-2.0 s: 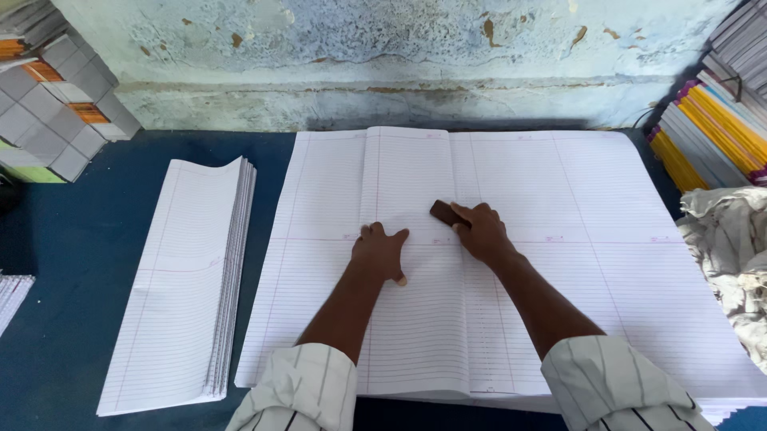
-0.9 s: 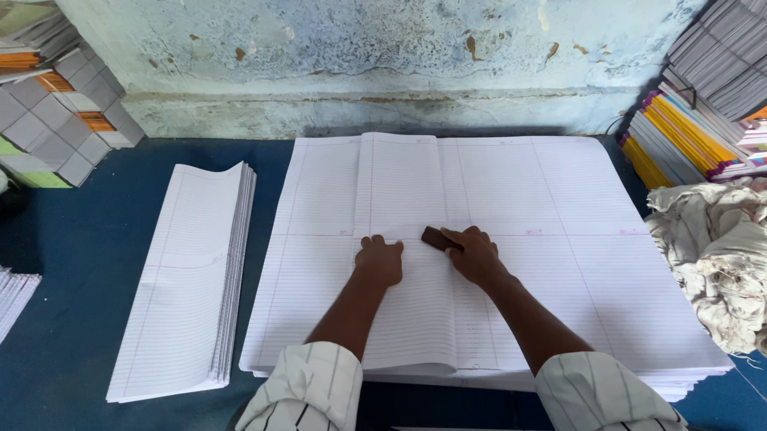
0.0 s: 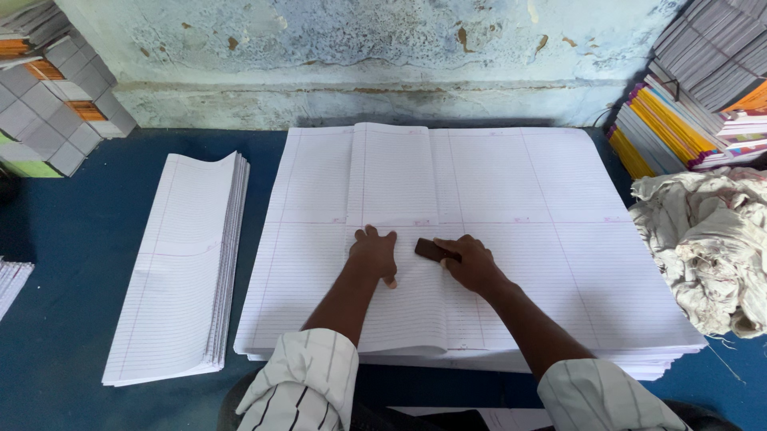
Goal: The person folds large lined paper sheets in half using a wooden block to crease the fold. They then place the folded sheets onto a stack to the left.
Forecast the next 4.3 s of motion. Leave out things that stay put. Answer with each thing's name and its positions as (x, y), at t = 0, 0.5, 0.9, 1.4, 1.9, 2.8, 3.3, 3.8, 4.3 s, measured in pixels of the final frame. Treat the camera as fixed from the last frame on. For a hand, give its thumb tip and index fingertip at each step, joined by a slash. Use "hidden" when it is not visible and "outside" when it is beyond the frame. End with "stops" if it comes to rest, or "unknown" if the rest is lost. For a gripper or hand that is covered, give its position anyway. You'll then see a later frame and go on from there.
dark wooden block: (435, 251) (437, 275) (439, 292) (442, 313) (446, 332) (451, 341) (496, 275) (584, 249) (684, 248)
right hand: (442, 263)/(436, 242) (446, 285)/(437, 262) (450, 300)/(437, 279) (455, 318)/(434, 297) (458, 336)/(438, 320) (461, 344)/(439, 329) (498, 285)/(486, 261) (581, 262)/(580, 248) (667, 248)/(687, 262)

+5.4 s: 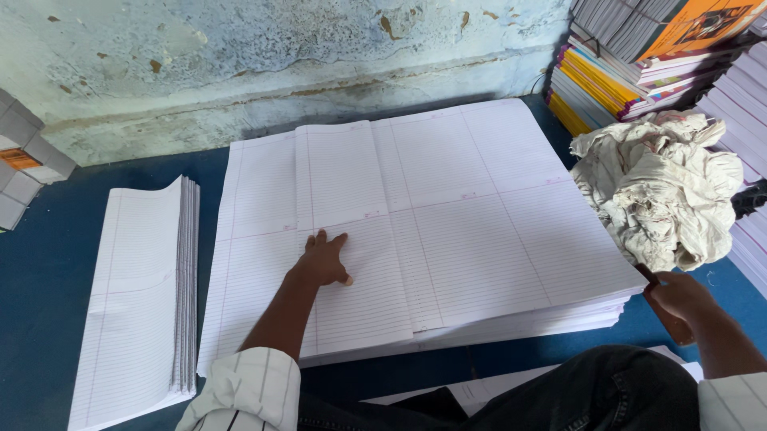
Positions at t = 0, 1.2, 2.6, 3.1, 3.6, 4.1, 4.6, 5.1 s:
dark wooden block: (665, 306) (655, 319) stops
folded lined paper sheets: (349, 225) (348, 225) (352, 224) (342, 224) (335, 214) (344, 202) (313, 212) (294, 220)
left hand: (350, 286)/(344, 235) (349, 285)/(344, 233) (407, 261)/(378, 230) (387, 247)/(369, 214) (369, 211)/(351, 183) (334, 186)/(323, 156) (291, 201)/(277, 171) (257, 217)/(250, 194)
right hand: (642, 286)/(641, 277) (651, 248)/(665, 253) (476, 225)/(479, 233) (471, 228)/(473, 237) (430, 231)/(435, 225) (384, 221)/(388, 237) (351, 227)/(360, 238) (329, 234)/(337, 248)

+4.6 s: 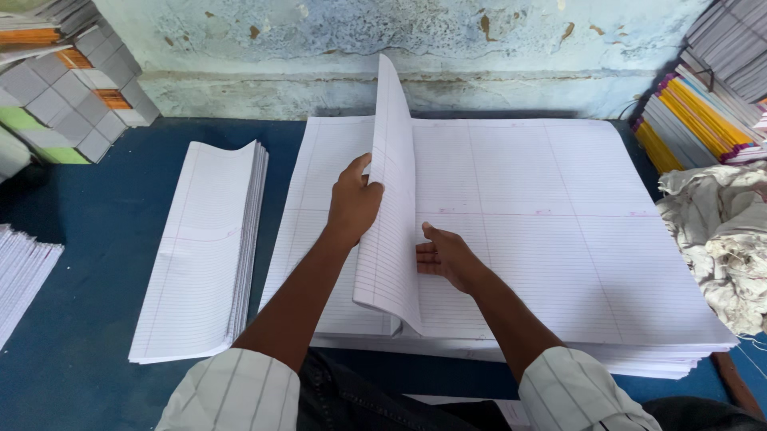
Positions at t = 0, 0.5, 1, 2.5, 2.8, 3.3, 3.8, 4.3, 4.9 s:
folded lined paper sheets: (391, 201) (371, 206) (343, 214) (330, 228) (319, 218) (264, 210) (215, 224) (202, 238) (207, 243)
left hand: (377, 187)/(367, 155) (341, 196)/(335, 172) (306, 203)/(304, 187) (286, 240)/(275, 222) (275, 231)/(272, 211) (222, 230)/(213, 210) (176, 246)/(168, 227) (156, 260)/(150, 243) (162, 266)/(157, 248)
right hand: (425, 223)/(426, 235) (401, 226)/(401, 241) (374, 240)/(378, 248) (361, 232)/(362, 236) (348, 228)/(351, 228) (288, 214)/(294, 211) (235, 242)/(242, 223) (222, 260)/(226, 238) (228, 267)/(232, 250)

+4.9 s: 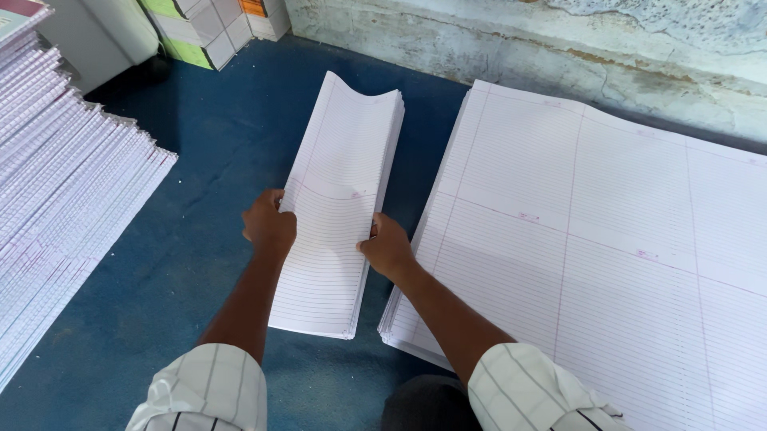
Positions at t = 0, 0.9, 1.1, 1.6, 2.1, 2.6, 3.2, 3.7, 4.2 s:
left hand: (286, 219)/(283, 196) (303, 220)/(286, 225) (305, 221)/(275, 218) (341, 202)/(317, 164) (438, 225)/(427, 193) (507, 277)/(502, 250) (543, 311)/(508, 273) (556, 313)/(565, 290) (585, 330)/(562, 301)
right hand: (356, 243)/(361, 224) (339, 265)/(383, 241) (351, 253)/(372, 230) (396, 219)/(395, 194) (489, 222)/(486, 201) (562, 274)/(562, 254) (608, 331)/(610, 296) (665, 371)/(664, 333) (760, 411)/(763, 374)

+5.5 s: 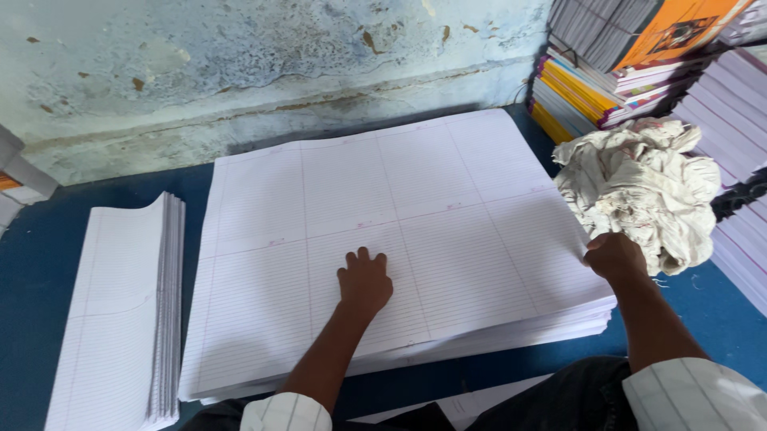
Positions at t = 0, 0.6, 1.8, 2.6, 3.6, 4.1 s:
left hand: (382, 279)/(377, 264) (446, 285)/(449, 274) (496, 285)/(492, 281) (539, 232)/(540, 237) (508, 205)/(515, 217) (495, 195)/(504, 205)
right hand: (584, 261)/(588, 247) (597, 273)/(617, 268) (608, 275)/(614, 289) (590, 275)/(601, 284) (595, 302)/(598, 299) (600, 307)/(591, 300)

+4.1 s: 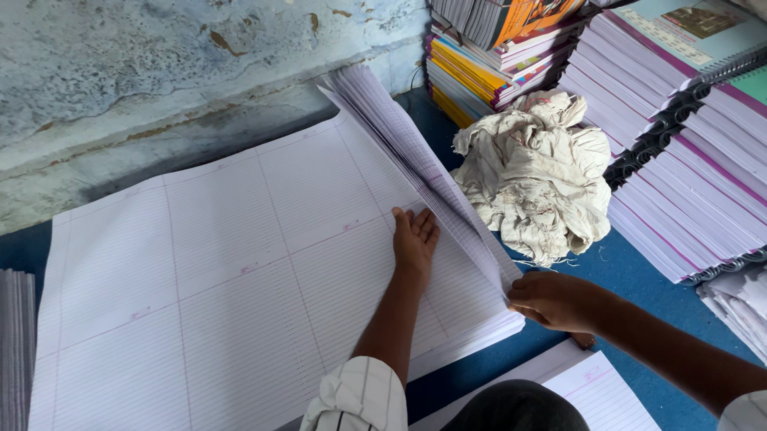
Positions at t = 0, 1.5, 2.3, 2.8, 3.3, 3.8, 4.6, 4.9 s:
left hand: (393, 209)/(412, 213) (445, 215)/(397, 188) (439, 201)/(436, 201) (450, 208)/(431, 202) (446, 211)/(434, 200) (444, 215)/(420, 194) (446, 204)/(435, 201) (444, 208)/(443, 211)

